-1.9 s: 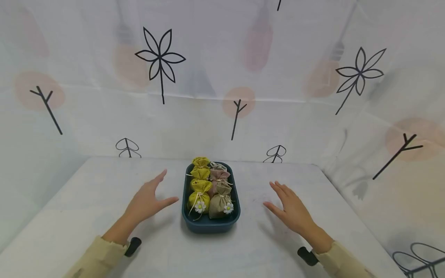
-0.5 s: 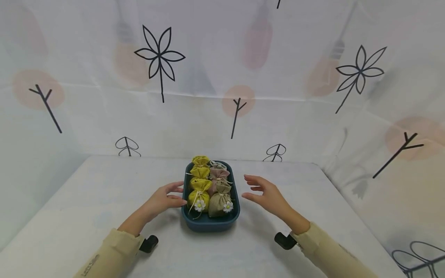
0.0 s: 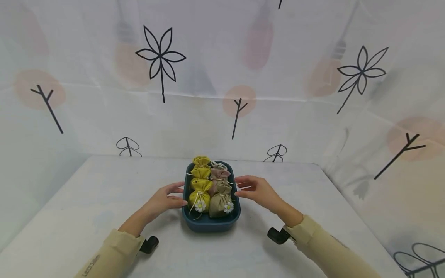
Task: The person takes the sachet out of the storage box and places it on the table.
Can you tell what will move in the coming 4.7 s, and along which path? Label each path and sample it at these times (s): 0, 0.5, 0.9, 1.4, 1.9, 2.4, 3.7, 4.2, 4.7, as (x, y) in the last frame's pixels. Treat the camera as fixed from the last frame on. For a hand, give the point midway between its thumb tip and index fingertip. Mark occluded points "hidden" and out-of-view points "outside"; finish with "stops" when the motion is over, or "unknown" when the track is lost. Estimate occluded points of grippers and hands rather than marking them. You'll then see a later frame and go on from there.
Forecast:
khaki cloth sachet: (220, 203) (220, 203) (220, 203) (220, 203) (220, 202) (222, 195) (240, 185) (249, 183) (254, 181)
right hand: (241, 187) (234, 187) (230, 188) (230, 190) (230, 186) (233, 178) (254, 168) (263, 168) (269, 166)

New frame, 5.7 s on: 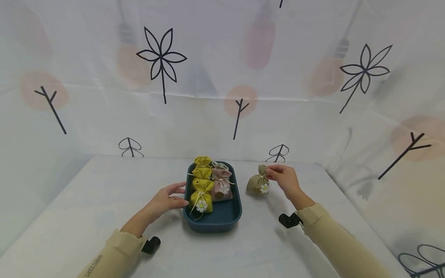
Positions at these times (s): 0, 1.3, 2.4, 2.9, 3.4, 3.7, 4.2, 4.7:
right hand: (273, 169) (281, 173) (271, 176) (262, 174) (255, 173) (251, 173) (245, 172) (242, 169)

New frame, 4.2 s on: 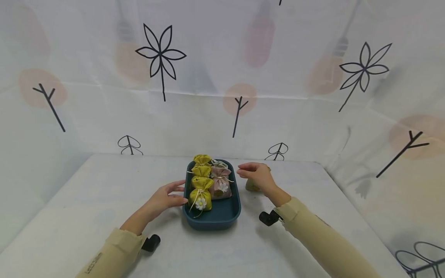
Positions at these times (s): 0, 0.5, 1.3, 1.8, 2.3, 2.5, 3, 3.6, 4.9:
pink cloth sachet: (220, 185) (220, 185) (220, 185) (220, 186) (221, 183) (222, 180) (225, 176) (236, 181) (272, 198)
right hand: (244, 170) (241, 167) (229, 170) (226, 175) (228, 172) (231, 169) (238, 163) (250, 169) (288, 184)

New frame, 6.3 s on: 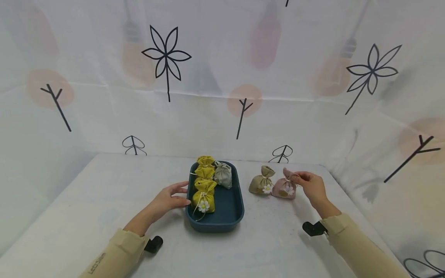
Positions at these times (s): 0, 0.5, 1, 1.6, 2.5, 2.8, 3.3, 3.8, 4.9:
right hand: (299, 176) (300, 177) (309, 183) (297, 188) (275, 185) (268, 184) (259, 178) (251, 171) (237, 157)

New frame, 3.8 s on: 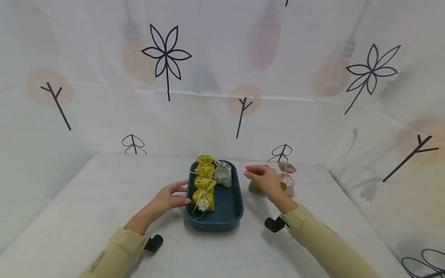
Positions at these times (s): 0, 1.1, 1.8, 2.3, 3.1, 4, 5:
pale gray cloth sachet: (222, 175) (222, 175) (222, 175) (223, 175) (224, 169) (241, 177) (264, 197)
right hand: (251, 171) (237, 156) (230, 162) (230, 165) (235, 154) (257, 160) (279, 183)

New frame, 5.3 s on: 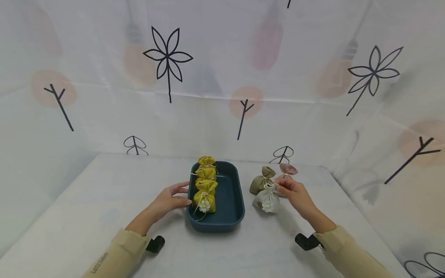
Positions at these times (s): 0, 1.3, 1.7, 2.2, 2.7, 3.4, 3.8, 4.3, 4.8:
right hand: (282, 186) (286, 182) (278, 180) (267, 178) (255, 172) (246, 165) (240, 161) (233, 157) (227, 155)

